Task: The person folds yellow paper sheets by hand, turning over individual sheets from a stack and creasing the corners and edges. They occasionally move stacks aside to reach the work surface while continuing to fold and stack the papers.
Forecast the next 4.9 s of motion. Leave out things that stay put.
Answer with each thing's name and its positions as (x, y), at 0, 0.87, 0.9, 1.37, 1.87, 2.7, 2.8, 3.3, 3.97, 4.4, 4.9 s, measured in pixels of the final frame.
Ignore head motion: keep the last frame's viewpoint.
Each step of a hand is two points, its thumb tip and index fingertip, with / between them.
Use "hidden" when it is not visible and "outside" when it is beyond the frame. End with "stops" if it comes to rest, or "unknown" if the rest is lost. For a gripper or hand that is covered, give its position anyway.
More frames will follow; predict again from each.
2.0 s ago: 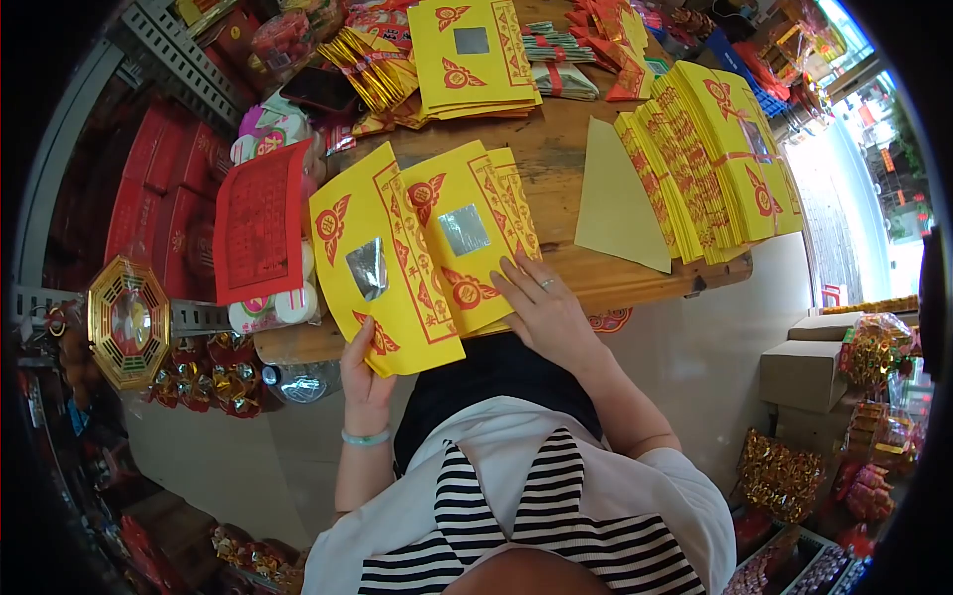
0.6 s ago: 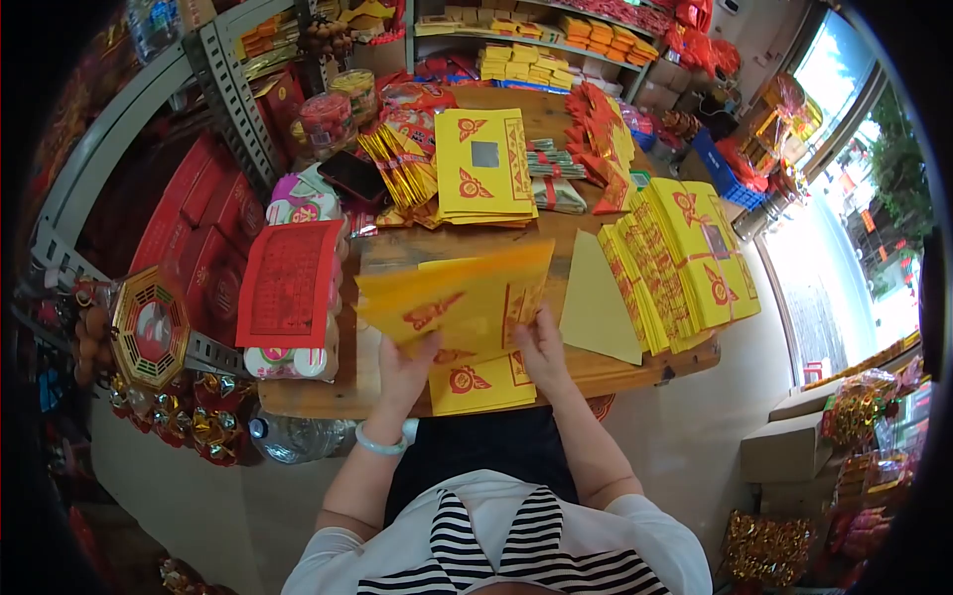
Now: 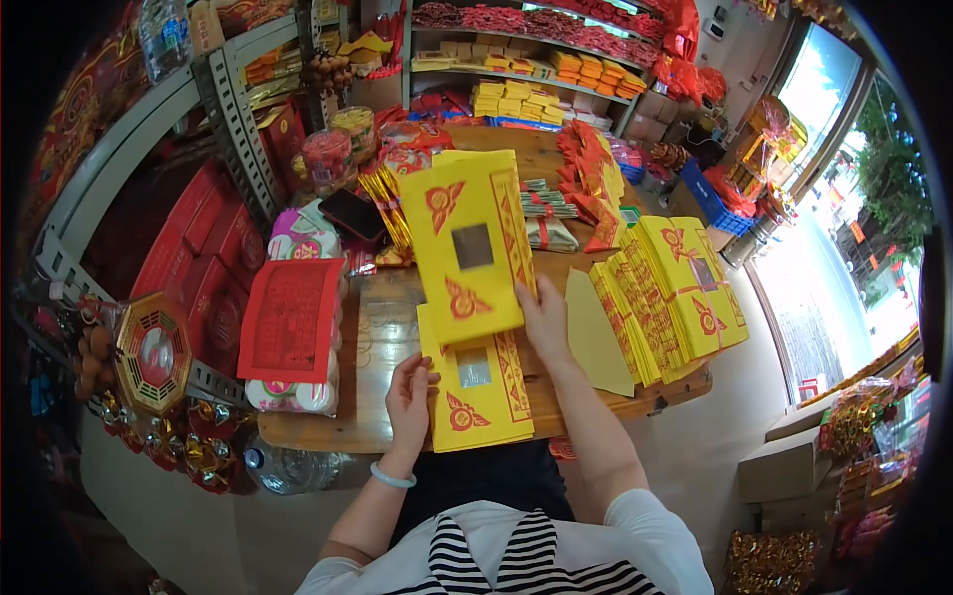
yellow printed paper sheets with silver square: (469, 245) (482, 209) stops
left hand: (426, 371)/(423, 355) (405, 362)/(410, 349) (405, 361)/(411, 349) (399, 383)/(406, 372) (401, 385)/(410, 374) (404, 407)/(412, 398) (398, 405)/(404, 396) (395, 405)/(403, 397) (433, 408)/(439, 398) (429, 391)/(452, 390) (422, 390)/(451, 386)
right hand: (519, 291)/(519, 285) (497, 435)/(491, 406) (499, 437)/(493, 408) (514, 435)/(502, 409) (522, 430)/(506, 410) (521, 408)/(512, 398) (522, 410)/(512, 399) (520, 408)/(513, 398) (525, 394)/(517, 388) (516, 418)/(510, 405) (485, 428)/(480, 409)

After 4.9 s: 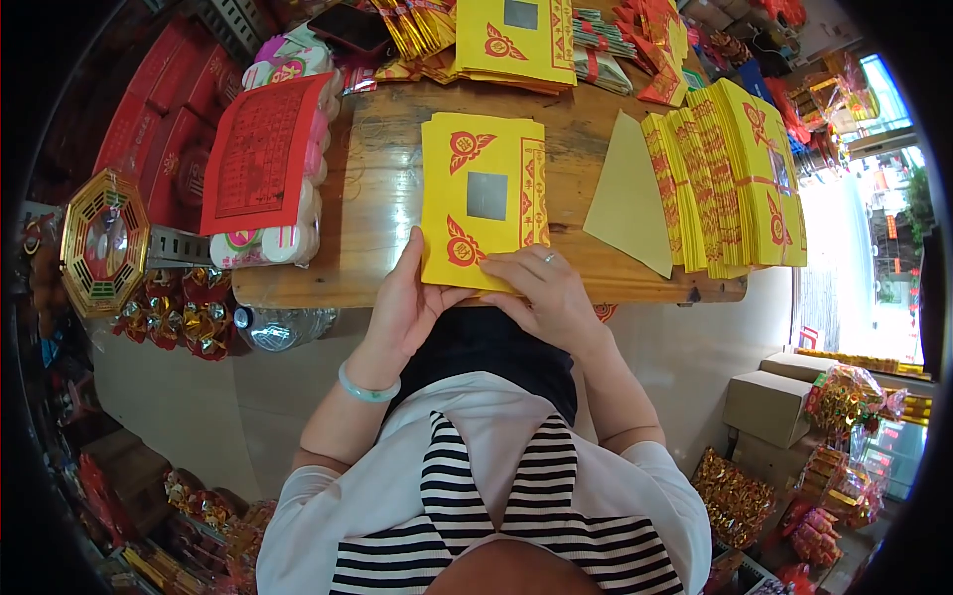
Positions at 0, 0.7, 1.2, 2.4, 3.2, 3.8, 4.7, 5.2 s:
stack of yellow printed paper: (485, 201) (479, 198) (480, 198) (508, 199) (509, 197) (516, 186) (474, 197) (474, 196)
left hand: (417, 234)/(456, 231) (427, 234)/(460, 230) (428, 236)/(457, 232) (435, 256)/(444, 235) (425, 234)/(451, 234) (446, 226)/(467, 226) (441, 244)/(452, 236) (436, 240)/(449, 234)
right hand: (496, 290)/(492, 265) (500, 281)/(490, 266) (499, 281)/(488, 266) (501, 289)/(497, 280) (501, 286)/(495, 276) (520, 271)/(515, 265) (495, 276)/(494, 269) (494, 279)/(490, 271)

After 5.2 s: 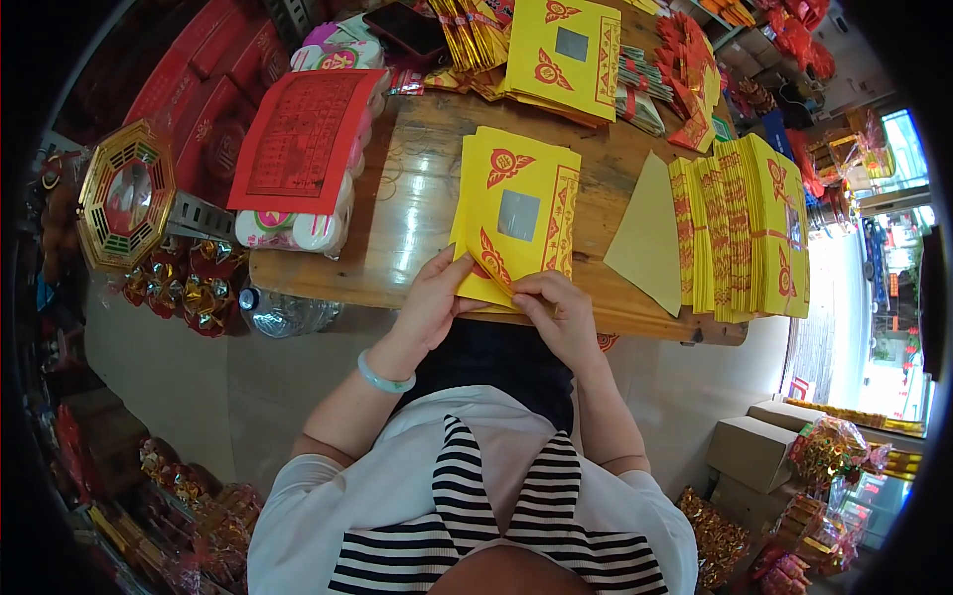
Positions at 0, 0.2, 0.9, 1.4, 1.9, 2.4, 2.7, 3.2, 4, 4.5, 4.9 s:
stack of yellow printed paper: (517, 217) (516, 217) (516, 216) (517, 216) (517, 217) (518, 216) (516, 217) (515, 217) (545, 198) stops
yellow printed paper sheets with silver square: hidden hidden hidden hidden hidden hidden hidden hidden (432, 267) (459, 238) (501, 233)
left hand: (471, 253)/(482, 249) (468, 246)/(484, 248) (468, 250)/(487, 254) (463, 246)/(483, 253) (481, 262)/(484, 250) (490, 261)/(492, 248) (492, 266)/(496, 258) (483, 259)/(489, 253) (406, 306)/(413, 276) (430, 312)/(444, 285) (457, 282)/(467, 267)
right hand: (520, 299)/(517, 291) (520, 299)/(517, 291) (521, 299)/(518, 291) (524, 298)/(521, 290) (510, 298)/(513, 281) (508, 296)/(514, 268) (520, 299)/(519, 267) (532, 294)/(526, 261) (501, 283)/(511, 258) (526, 256)/(533, 261) (559, 240)/(570, 236)

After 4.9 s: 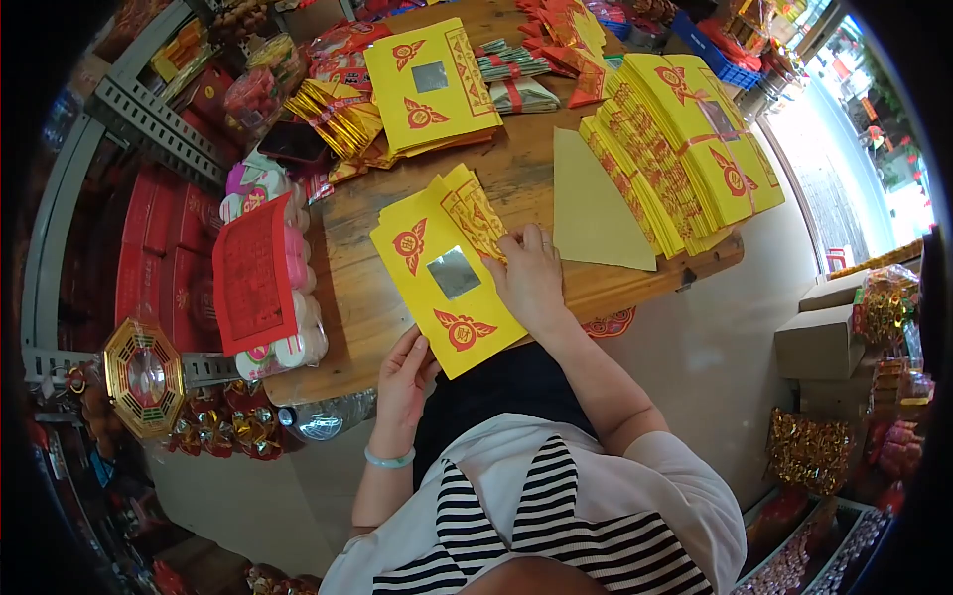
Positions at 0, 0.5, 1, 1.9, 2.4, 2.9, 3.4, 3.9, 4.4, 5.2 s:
stack of yellow printed paper: (474, 216) (474, 216) (474, 216) (474, 216) (467, 270) (463, 269) (447, 269) (431, 279) stops
yellow printed paper sheets with silver square: (451, 277) (401, 243) (423, 248) (412, 87) (440, 83) stops
left hand: (421, 341)/(427, 323) (377, 299)/(363, 274) (423, 291)/(407, 277) (380, 309)/(371, 292) (415, 293)/(408, 277) (416, 288)/(413, 280) (390, 299)/(387, 285) (385, 312)/(400, 291) (395, 314)/(408, 288) (399, 322)/(395, 297)
right hand: (496, 261)/(506, 251) (486, 276)/(490, 261) (498, 285)/(504, 267) (452, 118)/(457, 90) (484, 264)/(509, 239) (510, 304)/(519, 271) (502, 295)/(510, 272) (481, 329)/(478, 285) (468, 362)/(449, 332) (474, 336)/(471, 322)

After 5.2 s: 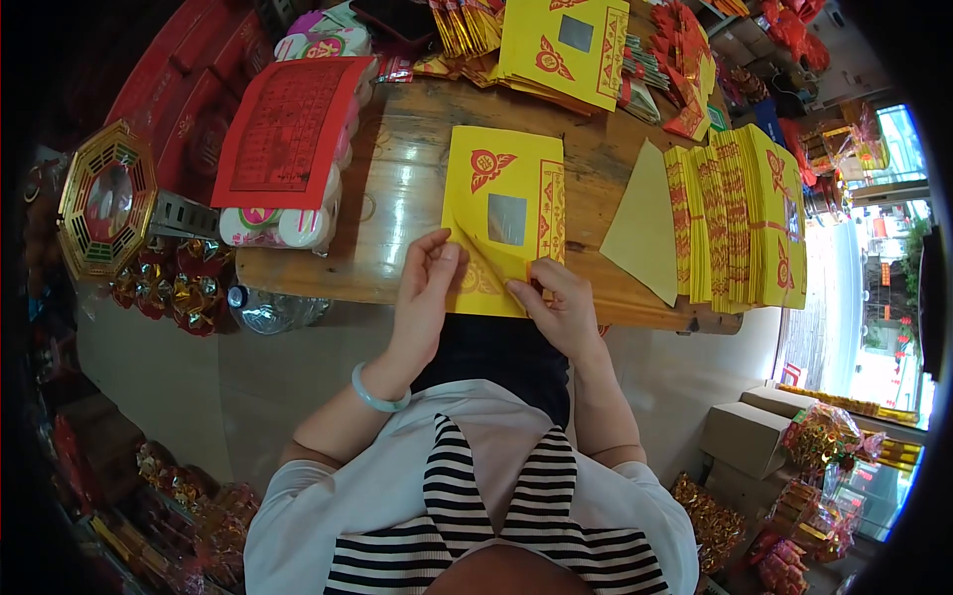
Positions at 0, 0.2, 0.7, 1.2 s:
left hand: (447, 247)/(448, 218) (459, 253)/(473, 237) stops
right hand: (510, 294)/(514, 279) (498, 306)/(499, 283) (499, 315)/(495, 288) (502, 313)/(496, 291)

